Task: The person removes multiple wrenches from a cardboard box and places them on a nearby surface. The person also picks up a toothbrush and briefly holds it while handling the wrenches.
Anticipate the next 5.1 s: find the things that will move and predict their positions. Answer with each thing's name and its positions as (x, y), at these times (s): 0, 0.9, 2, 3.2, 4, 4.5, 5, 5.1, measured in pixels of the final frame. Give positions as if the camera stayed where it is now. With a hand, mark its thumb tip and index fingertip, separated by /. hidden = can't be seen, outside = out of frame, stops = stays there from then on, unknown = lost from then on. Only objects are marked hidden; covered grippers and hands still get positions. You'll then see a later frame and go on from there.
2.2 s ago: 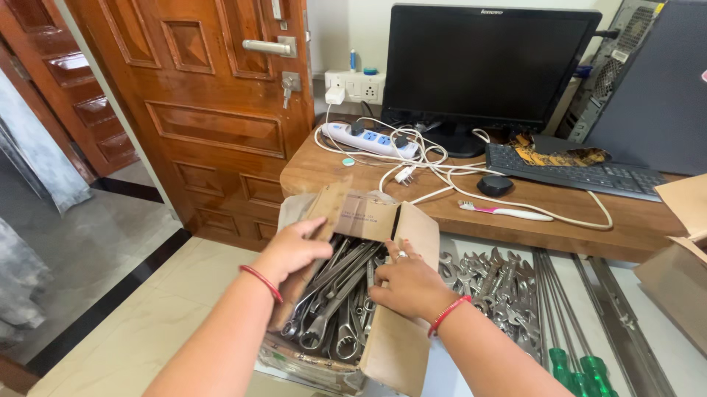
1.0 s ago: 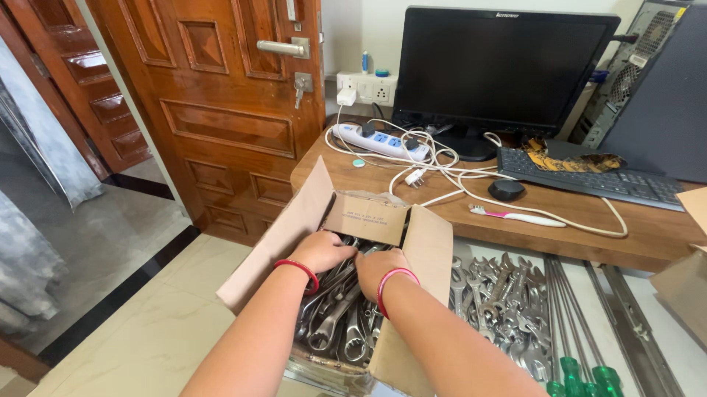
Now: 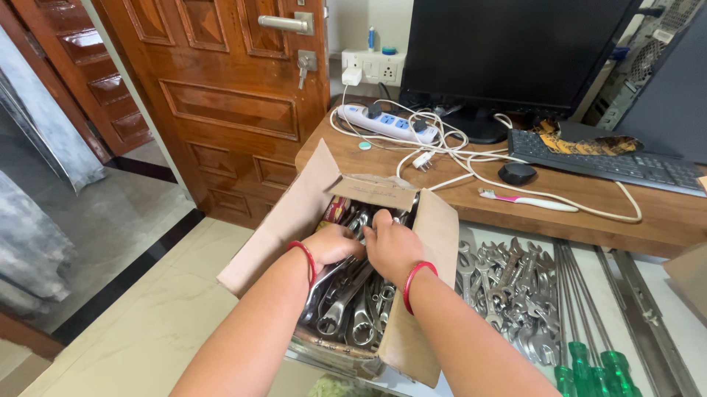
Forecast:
large steel ring wrench: (334, 270) (351, 185) (478, 296) (441, 298) stops
large steel ring wrench: (356, 285) (356, 285) hidden hidden (349, 254) (349, 214) (409, 178) (440, 172)
left hand: (363, 253)/(363, 251) (327, 204)/(346, 199) (390, 251)/(396, 257) (357, 273)/(350, 262) (368, 243)/(372, 245) (355, 202)/(364, 226) (340, 193)/(344, 194) (343, 202)/(341, 202)
right hand: (368, 230)/(380, 227) (375, 220)/(373, 217) (472, 315)/(485, 297) (377, 252)/(367, 235) (409, 268)/(400, 243) (375, 252)/(375, 231) (388, 219)/(391, 227) (405, 208)/(400, 215)

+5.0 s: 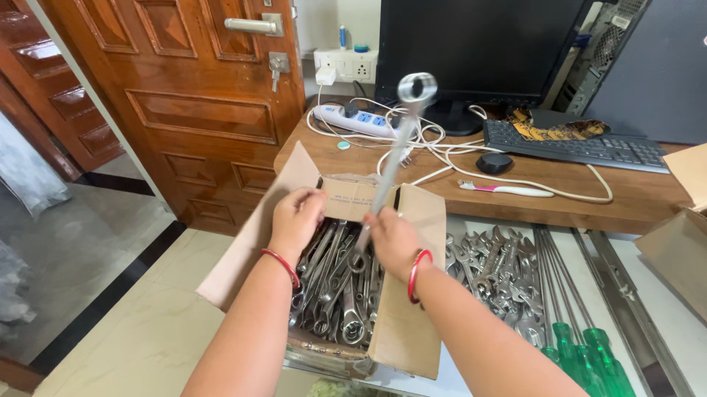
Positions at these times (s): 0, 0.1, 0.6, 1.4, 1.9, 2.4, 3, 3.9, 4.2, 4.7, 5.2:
cardboard box: (340, 276) (340, 276) (340, 276) (340, 276) (340, 276) (342, 272) (342, 272) (344, 262) (340, 263) stops
large steel ring wrench: (389, 174) (418, 167) (497, 224) (435, 281) (434, 297) stops
left hand: (323, 195)/(327, 195) (327, 203)/(325, 203) (353, 240)/(347, 227) (351, 241)/(350, 231) (353, 233)/(349, 222) (351, 206)/(343, 171) (349, 194)/(352, 173) (351, 179)/(350, 162) (353, 192)/(353, 162) (367, 229)/(363, 194) (339, 199)/(333, 183)
right hand: (372, 217)/(375, 224) (388, 204)/(383, 212) (495, 222)/(489, 235) (431, 288)/(435, 299) (383, 246)/(381, 230) (398, 229)/(403, 230) (372, 269)/(390, 221) (390, 263)/(388, 246) (392, 256)/(398, 221) (380, 207)/(386, 193) (380, 205)/(386, 171)

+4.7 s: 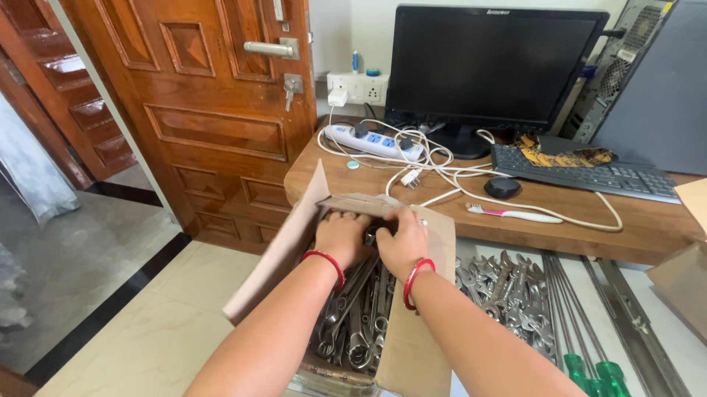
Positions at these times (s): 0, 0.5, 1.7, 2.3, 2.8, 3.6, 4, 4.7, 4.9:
steel ring wrench: hidden hidden (336, 265) (354, 255) (498, 268) (458, 299) (438, 303) hidden hidden
left hand: (371, 253)/(368, 217) (343, 222)/(338, 205) (329, 216)/(339, 190) (329, 216)/(343, 191) (331, 216)/(342, 191) (329, 217)/(342, 190) (329, 224)/(342, 189) (326, 224)/(342, 189) (331, 215)/(342, 190)
right hand: (384, 231)/(390, 217) (384, 228)/(390, 195) (368, 239)/(341, 236) (389, 214)/(385, 214) (485, 299)/(487, 308) (457, 339)/(470, 304) (362, 254)/(357, 250) (382, 276)/(360, 259) (379, 279)/(345, 265)

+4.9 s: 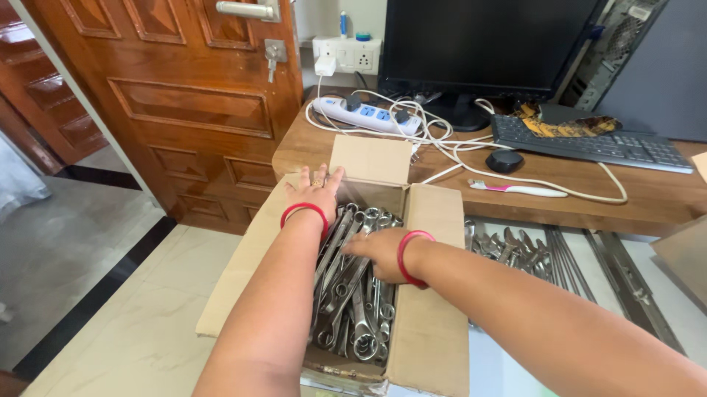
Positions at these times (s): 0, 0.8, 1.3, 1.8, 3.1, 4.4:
steel ring wrench: hidden (347, 285) (349, 288) (505, 264) hidden hidden
steel ring wrench: hidden hidden hidden hidden (340, 271) (369, 242)
right hand: (385, 265)/(348, 250) (368, 270)/(348, 270) (393, 243)/(374, 235) (519, 285)/(498, 272) (370, 249)/(346, 249) (378, 235)/(366, 235)

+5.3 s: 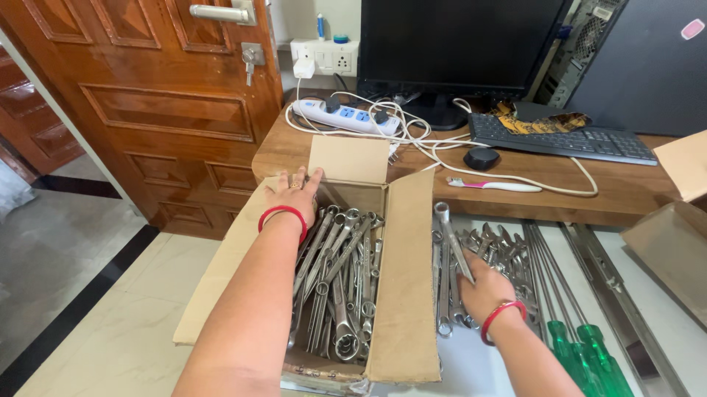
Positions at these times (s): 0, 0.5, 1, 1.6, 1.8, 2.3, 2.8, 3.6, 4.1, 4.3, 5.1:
steel ring wrench: hidden hidden hidden (320, 268) (319, 268) (426, 222) (457, 271) hidden hidden hidden hidden
steel ring wrench: hidden hidden hidden hidden hidden hidden hidden hidden hidden (315, 295) (323, 258)
left hand: (308, 199)/(320, 169) (305, 200)/(319, 169) (307, 206)/(319, 169) (310, 205)/(327, 169) (321, 210)/(340, 170) (341, 207)/(362, 177) (358, 208)/(366, 174) (347, 201)/(353, 175) (337, 202)/(350, 175) (339, 204)/(351, 178) (338, 189)/(342, 184)
right hand: (463, 276)/(466, 250) (459, 277)/(455, 263) (357, 244)/(337, 242) (345, 257)/(338, 255) (342, 252)/(327, 248) (421, 229)/(417, 219) (482, 292)/(455, 265) (351, 203)/(347, 202) (335, 294)/(310, 289) (333, 297)/(317, 293) (348, 221)/(340, 225)

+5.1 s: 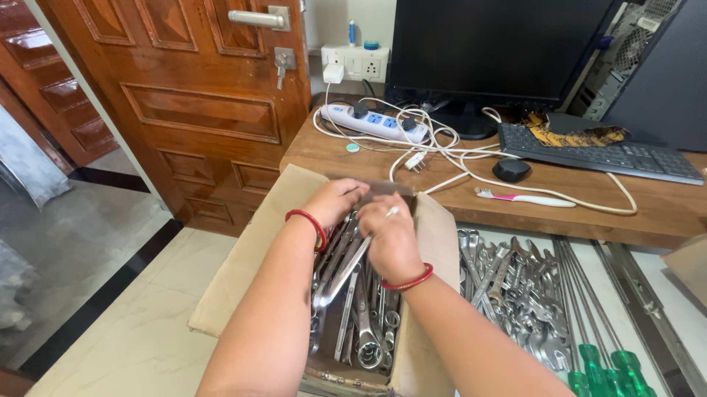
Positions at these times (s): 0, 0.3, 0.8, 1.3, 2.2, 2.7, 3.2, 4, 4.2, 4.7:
steel ring wrench: (348, 265) (372, 231) (395, 178) (469, 172) hidden hidden hidden hidden hidden hidden
slim steel ring wrench: hidden (347, 305) (355, 290) (386, 236) (396, 234) (452, 216) (506, 288) (497, 286) stops
long steel ring wrench: hidden hidden hidden hidden hidden hidden hidden (342, 299) (342, 297) (355, 269)
left hand: (365, 195)/(368, 191) (357, 246)/(352, 239) (373, 253)/(372, 251) (375, 177)/(381, 176) (383, 172)/(389, 174) (395, 221)/(388, 221) (360, 239)/(362, 234) (364, 251)/(364, 241) (366, 252)/(364, 239) (380, 227)/(371, 200)
right hand: (375, 229)/(367, 232) (385, 213)/(377, 207) (390, 211)/(394, 192) (470, 206)/(473, 190) (446, 224)/(449, 207) (446, 217)/(450, 187) (497, 277)/(509, 258) (474, 223)/(489, 198) (427, 198)/(429, 166) (385, 243)/(400, 221)

